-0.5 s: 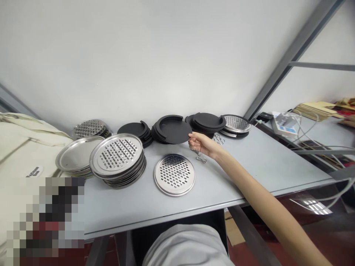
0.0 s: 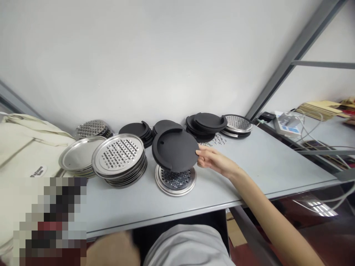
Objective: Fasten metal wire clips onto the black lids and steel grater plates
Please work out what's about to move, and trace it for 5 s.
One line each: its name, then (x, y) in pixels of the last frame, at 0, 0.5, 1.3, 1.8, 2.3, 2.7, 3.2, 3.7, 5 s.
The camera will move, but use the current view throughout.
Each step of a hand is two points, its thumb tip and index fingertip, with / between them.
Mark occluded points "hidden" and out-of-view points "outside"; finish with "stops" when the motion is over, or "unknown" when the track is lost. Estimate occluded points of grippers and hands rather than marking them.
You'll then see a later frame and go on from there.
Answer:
perforated steel grater plate: (176, 177) (176, 177) (181, 164) (186, 168) (191, 172) (186, 179) (179, 179) (180, 175) hidden
round black lid: (175, 150) (164, 205) (177, 199) (179, 180) (170, 181) (167, 188) (167, 194) (166, 190) (176, 176)
right hand: (197, 152)/(202, 157) (191, 160)/(194, 166) (186, 155)/(192, 160) unknown

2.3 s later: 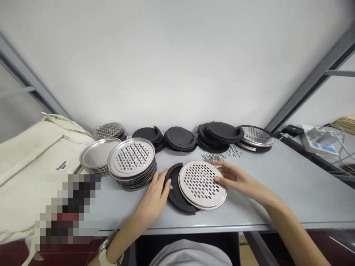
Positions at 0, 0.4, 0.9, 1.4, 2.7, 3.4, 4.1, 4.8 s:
perforated steel grater plate: (202, 184) (197, 190) (189, 189) (190, 186) hidden hidden hidden hidden
round black lid: (179, 190) (176, 197) (175, 203) (175, 200) (185, 186) (186, 187) (183, 182) (183, 181)
small metal wire clip: hidden hidden hidden hidden (213, 174) (205, 173) (200, 159) (200, 159)
left hand: (169, 181)/(169, 170) (169, 181)/(171, 169) (167, 182)/(171, 170) (164, 194)/(173, 179) (170, 178)/(169, 177) (197, 182)/(196, 177) (191, 169)/(191, 168) (189, 170)/(191, 171)
right hand: (217, 177)/(210, 163) (218, 206)/(208, 170) (205, 206)/(199, 171) (206, 202)/(200, 176) (218, 175)/(217, 177) (208, 174)/(208, 176) (201, 160)/(198, 162) (204, 160)/(196, 155)

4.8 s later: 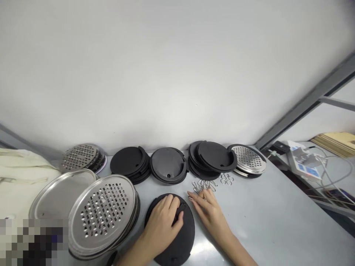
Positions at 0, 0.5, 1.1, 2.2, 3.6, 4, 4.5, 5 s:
small metal wire clip: (190, 197) (194, 189) (186, 202) (188, 202) (186, 200) (187, 193) (183, 200) (184, 198)
left hand: (178, 212)/(180, 212) (178, 212)/(180, 210) (179, 212)/(180, 211) (184, 213)/(181, 200) (178, 211)/(185, 200) (176, 208)/(179, 201) (179, 212)/(179, 208) (184, 212)/(187, 190)
right hand: (194, 199)/(186, 191) (198, 195)/(189, 182) (191, 206)/(182, 204) (192, 194)/(185, 191) (185, 205)/(184, 210) (192, 195)/(191, 203) (188, 199)/(193, 211) (188, 200)/(191, 211)

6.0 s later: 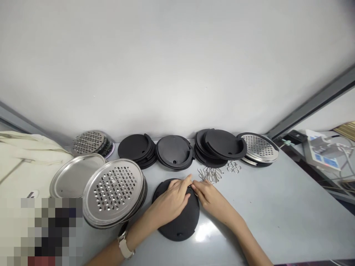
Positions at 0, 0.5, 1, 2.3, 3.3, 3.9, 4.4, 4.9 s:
left hand: (189, 195)/(195, 177) (188, 195)/(193, 176) (188, 195)/(192, 176) (188, 195)/(194, 182) (188, 196)/(197, 185) stops
right hand: (195, 185)/(196, 196) (195, 185)/(197, 196) (195, 185)/(197, 197) (194, 186)/(194, 195) (194, 186)/(191, 193) (194, 186)/(193, 192) (196, 184)/(197, 191) (194, 186)/(190, 190)

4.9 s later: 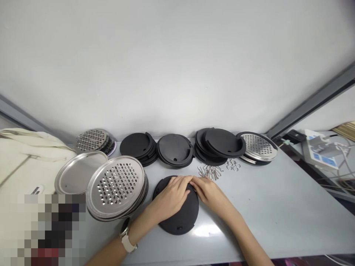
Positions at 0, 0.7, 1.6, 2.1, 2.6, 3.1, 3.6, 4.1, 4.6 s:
right hand: (194, 182)/(190, 187) (194, 181)/(196, 188) (193, 182)/(194, 190) (193, 184)/(192, 190) (193, 183)/(195, 190) (193, 182)/(193, 190) (195, 188)/(194, 192) stops

